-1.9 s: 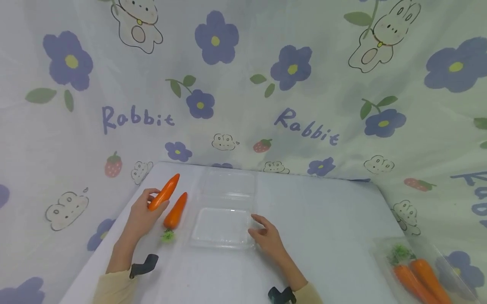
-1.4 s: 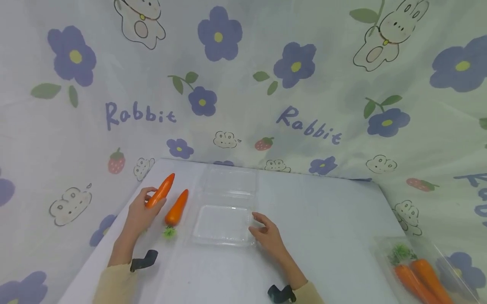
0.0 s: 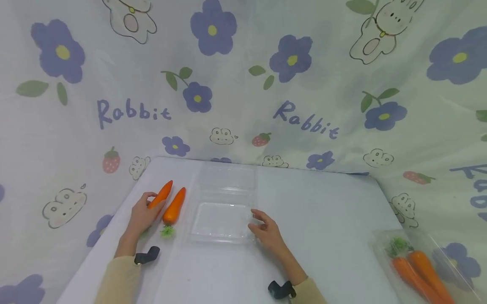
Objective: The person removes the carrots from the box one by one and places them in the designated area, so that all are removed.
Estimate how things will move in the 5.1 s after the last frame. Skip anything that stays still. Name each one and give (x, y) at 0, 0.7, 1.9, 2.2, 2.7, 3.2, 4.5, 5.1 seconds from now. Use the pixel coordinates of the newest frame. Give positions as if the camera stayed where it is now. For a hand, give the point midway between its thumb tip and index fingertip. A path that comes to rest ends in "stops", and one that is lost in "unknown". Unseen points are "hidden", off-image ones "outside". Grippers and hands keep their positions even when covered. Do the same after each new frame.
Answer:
clear plastic clamshell box: (419, 269) (419, 269) (419, 269) (419, 269) (419, 269) (419, 269) (419, 269) (389, 255)
orange toy carrot with dark leaves: (411, 278) (411, 278) (411, 278) (411, 278) (411, 278) (411, 278) (411, 278) (384, 260)
orange toy carrot with light leaves: (428, 274) (428, 274) (428, 274) (428, 274) (428, 274) (428, 274) (428, 274) (392, 250)
left hand: (149, 199) (150, 199) (150, 199) (146, 198) (151, 189) (192, 186) (288, 229) (303, 242)
right hand: (242, 219) (242, 219) (242, 218) (241, 218) (244, 216) (273, 211) unknown

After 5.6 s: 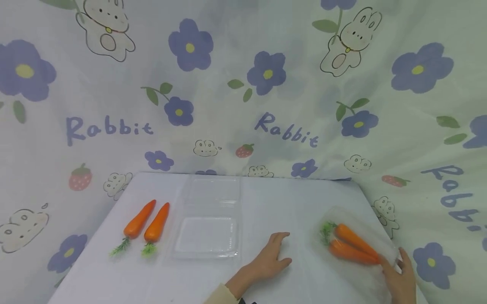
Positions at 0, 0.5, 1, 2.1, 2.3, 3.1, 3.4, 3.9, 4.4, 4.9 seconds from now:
clear plastic clamshell box: (355, 250) (320, 238) (298, 229) (289, 228) (289, 228) (290, 224) stops
orange toy carrot with dark leaves: (352, 253) (318, 241) (300, 232) (290, 229) (289, 229) (290, 226) stops
orange toy carrot with light leaves: (355, 240) (318, 226) (297, 219) (286, 217) (286, 217) (287, 213) stops
left hand: (284, 247) (274, 242) (262, 239) (256, 240) (258, 238) (259, 229) (260, 228) (260, 228) (259, 229) (260, 236)
right hand: (389, 253) (345, 230) (320, 218) (318, 225) (315, 237) (315, 239) (316, 240) (312, 240) (316, 231) (315, 233)

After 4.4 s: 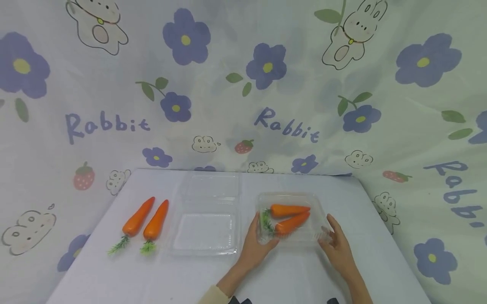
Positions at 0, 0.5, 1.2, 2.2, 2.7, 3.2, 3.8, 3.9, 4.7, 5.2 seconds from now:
right hand: (316, 229) (315, 230) (313, 236) (320, 219) (324, 197) (322, 184) (313, 172) (312, 171) (307, 176) (304, 181)

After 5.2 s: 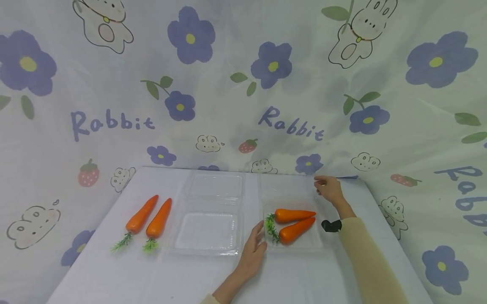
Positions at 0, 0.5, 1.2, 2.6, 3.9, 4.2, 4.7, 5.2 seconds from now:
orange toy carrot with dark leaves: (295, 231) (295, 231) (295, 231) (294, 232) (294, 230) (300, 215) (315, 204) (327, 207)
right hand: (309, 182) (307, 184) (306, 187) (286, 230) (279, 233) (287, 215) (303, 200) (317, 196)

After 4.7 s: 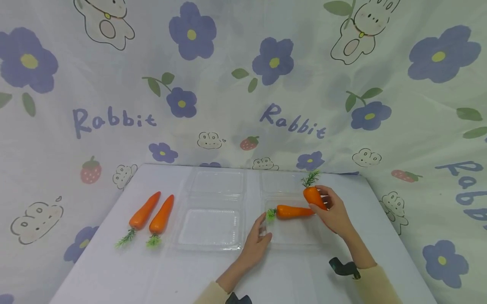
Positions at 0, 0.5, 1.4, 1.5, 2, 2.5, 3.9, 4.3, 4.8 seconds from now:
orange toy carrot with dark leaves: (317, 200) (329, 203) (339, 209) (338, 211) (336, 214) (335, 216) stops
right hand: (305, 197) (318, 192) (330, 197) (330, 198) (328, 203) (327, 205) (328, 207) (329, 201) (308, 200)

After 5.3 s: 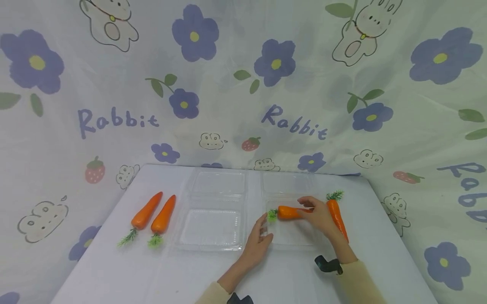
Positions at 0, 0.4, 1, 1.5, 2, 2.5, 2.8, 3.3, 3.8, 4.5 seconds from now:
orange toy carrot with light leaves: (295, 213) (294, 212) (289, 217) (290, 217) (303, 204) (329, 196) (348, 202) (360, 210) (360, 213) (358, 220)
right hand: (291, 207) (283, 211) (275, 220) (274, 217) (291, 204) (319, 190) (342, 187) (352, 196) (353, 202) (353, 209)

